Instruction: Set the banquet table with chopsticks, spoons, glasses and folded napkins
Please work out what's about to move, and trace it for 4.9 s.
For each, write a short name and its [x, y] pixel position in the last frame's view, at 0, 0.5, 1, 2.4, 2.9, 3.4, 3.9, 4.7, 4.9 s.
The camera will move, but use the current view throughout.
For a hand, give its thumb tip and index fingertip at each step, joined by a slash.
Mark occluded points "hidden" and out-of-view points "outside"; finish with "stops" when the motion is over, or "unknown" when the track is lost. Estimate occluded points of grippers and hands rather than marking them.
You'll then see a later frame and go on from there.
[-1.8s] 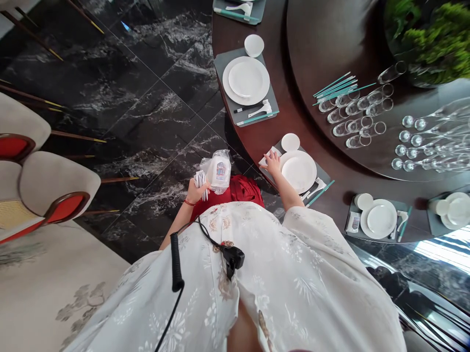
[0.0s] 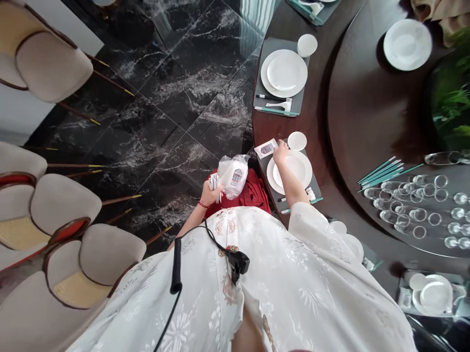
clear plastic bag of wipes: [234, 175] [217, 158] [224, 159] [236, 172] [236, 172] [239, 162] [229, 144] [197, 166] [196, 162]
bundle of slim white sachets: [214, 185] [200, 167] [208, 164] [214, 172] [212, 173] [221, 168] [212, 149] [179, 179] [180, 175]
slim white sachet: hidden hidden hidden [276, 192] [275, 192] [330, 268] stops
left hand: [224, 187]/[220, 188] [208, 172]/[205, 172] [218, 168]/[214, 170] [225, 176]/[219, 179] [223, 174]/[219, 178] [232, 170]/[225, 173] [222, 154]/[217, 157] [189, 179]/[189, 183] [190, 173]/[190, 177]

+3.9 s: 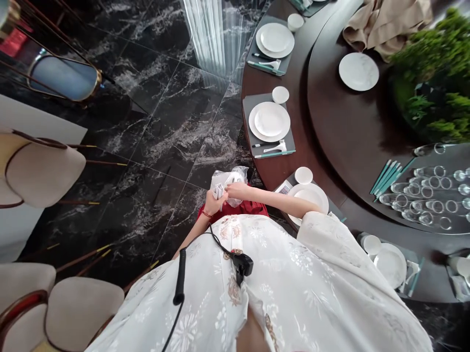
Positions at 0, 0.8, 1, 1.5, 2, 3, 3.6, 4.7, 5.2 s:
clear plastic bag of wipes: [232, 182] [209, 214] [207, 210] [229, 198] [242, 190] [246, 189] [240, 183] [253, 213] [261, 208]
bundle of slim white sachets: [218, 192] [197, 234] [197, 230] [212, 205] [228, 197] [224, 189] [219, 187] [226, 219] [240, 221]
white printed wipe packet: hidden [245, 159] [247, 164] [256, 169] [333, 295] stops
white printed wipe packet: hidden hidden hidden hidden hidden hidden hidden [264, 207] [301, 163]
slim white sachet: hidden hidden hidden hidden hidden [284, 212] [347, 322] stops
left hand: [229, 193]/[225, 198] [207, 230]/[208, 233] [206, 224]/[206, 227] [224, 204]/[220, 208] [242, 202]/[233, 203] [237, 189]/[231, 196] [228, 181]/[225, 190] [242, 211]/[237, 222] [252, 216]/[245, 222]
right hand: [229, 194]/[231, 196] [251, 167]/[252, 161] [247, 177]/[246, 165] [255, 175]/[255, 164] [233, 197]/[232, 194] [295, 213]/[293, 211] [271, 184]/[267, 181] [260, 191]/[260, 191] [294, 161]/[298, 153]

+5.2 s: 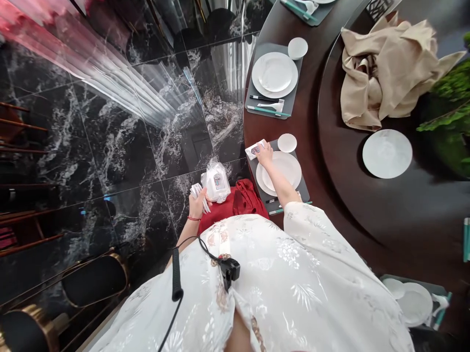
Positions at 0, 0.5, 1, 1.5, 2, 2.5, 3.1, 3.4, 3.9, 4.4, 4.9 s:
clear plastic bag of wipes: [216, 182] [237, 182] [256, 187] [260, 193] [262, 201] [263, 203] [266, 206] [265, 204] [242, 184] [221, 173] [197, 159]
bundle of slim white sachets: [198, 194] [216, 187] [241, 184] [248, 193] [250, 202] [246, 198] [248, 198] [247, 195] [225, 185] [201, 175] [179, 165]
white printed wipe packet: [256, 150] [273, 170] [290, 181] stops
white printed wipe packet: hidden hidden hidden hidden hidden hidden hidden hidden hidden [251, 144] [270, 149]
slim white sachet: hidden hidden hidden hidden hidden [307, 228] [291, 219] [249, 267] stops
left hand: [206, 187]/[207, 196] [229, 184]/[224, 193] [256, 192]/[244, 196] [260, 194]/[252, 198] [258, 210]/[254, 205] [255, 205]/[251, 205] [255, 205]/[250, 205] [255, 202]/[249, 201] [238, 190]/[231, 191] [211, 177]/[208, 180] [188, 166]/[184, 169]
right hand: [256, 152]/[259, 145] [266, 170]/[273, 161] [243, 191]/[243, 195] [257, 193]/[257, 189] [260, 208]/[261, 205] [305, 225]/[304, 225] [284, 225]/[282, 222] [282, 211]/[279, 205] [234, 189]/[234, 193] [265, 141]/[265, 143] [269, 152]/[276, 147]

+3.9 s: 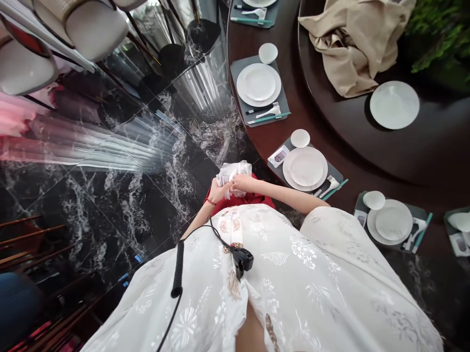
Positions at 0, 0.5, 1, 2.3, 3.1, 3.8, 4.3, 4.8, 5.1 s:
clear plastic bag of wipes: [236, 175] [215, 176] [192, 176] [213, 134] [218, 147] [225, 148] [223, 135] [212, 91] [212, 73]
bundle of slim white sachets: [222, 183] [199, 185] [179, 188] [204, 130] [208, 138] [208, 138] [209, 124] [200, 85] [200, 63]
white printed wipe packet: hidden [228, 139] [252, 139] [249, 143] stops
slim white sachet: hidden hidden hidden hidden [243, 171] [253, 190] [252, 186] stops
left hand: [235, 182]/[230, 186] [208, 183]/[207, 187] [187, 185]/[185, 189] [208, 137]/[206, 136] [213, 145]/[208, 145] [214, 143]/[210, 145] [218, 131]/[212, 132] [204, 96]/[201, 93] [204, 71]/[203, 71]
right hand: [235, 186]/[236, 189] [239, 131]/[241, 133] [253, 142]/[257, 135] [220, 136]/[221, 134] [253, 170]/[253, 172] [261, 192]/[261, 191] [223, 138]/[222, 138] unknown

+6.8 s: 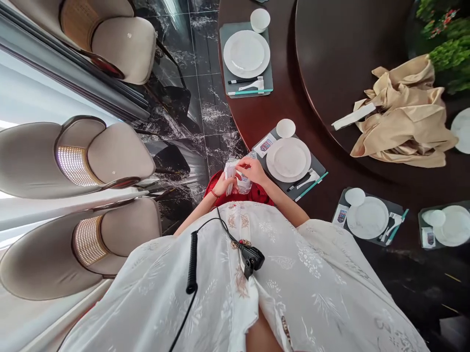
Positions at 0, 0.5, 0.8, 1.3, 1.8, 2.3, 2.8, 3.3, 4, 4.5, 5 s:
clear plastic bag of wipes: [241, 176] [244, 173] [244, 173] [248, 171] [248, 170] [253, 170] [233, 153] [214, 136] [197, 129] [207, 114] [227, 118]
bundle of slim white sachets: [230, 175] [228, 175] [226, 173] [228, 171] [228, 170] [231, 169] [217, 155] [199, 138] [178, 140] [182, 119] [213, 113]
white printed wipe packet: hidden hidden hidden hidden hidden hidden hidden hidden [260, 97] [260, 105] [263, 107]
slim white sachet: hidden [278, 164] [298, 186] [293, 187] [289, 189] [293, 190] hidden hidden hidden hidden [293, 221]
left hand: [238, 181]/[239, 179] [234, 180]/[233, 180] [233, 179]/[230, 178] [235, 177]/[232, 177] [236, 175]/[233, 175] [238, 172]/[236, 173] [225, 157]/[224, 159] [207, 143]/[205, 144] [190, 141]/[188, 142] [194, 123]/[192, 124] [221, 121]/[219, 123]
right hand: [233, 166]/[235, 170] [288, 157]/[286, 161] [303, 185]/[301, 185] [296, 185]/[296, 188] [286, 189]/[287, 191] [292, 186]/[291, 190] [229, 163]/[229, 165] [212, 152]/[214, 151] [270, 93]/[272, 92] [250, 113]/[261, 99] [222, 108]/[221, 105]

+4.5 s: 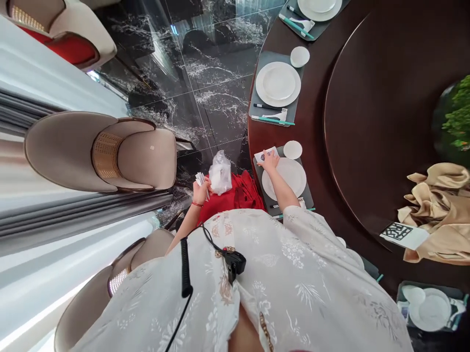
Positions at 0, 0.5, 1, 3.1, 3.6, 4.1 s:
clear plastic bag of wipes: [220, 173] [238, 173] [239, 177] [216, 124] [221, 133] [227, 121]
bundle of slim white sachets: [201, 181] [226, 171] [231, 169] [198, 115] [204, 123] [213, 110]
left hand: [210, 183]/[209, 183] [233, 176]/[231, 178] [237, 175]/[234, 180] [206, 119]/[200, 125] [211, 126]/[205, 130] [219, 114]/[212, 117]
right hand: [258, 163]/[265, 151] [232, 165]/[232, 164] [242, 172]/[239, 172] [216, 133]/[213, 136] [211, 132]/[210, 136] [265, 130]/[266, 131]

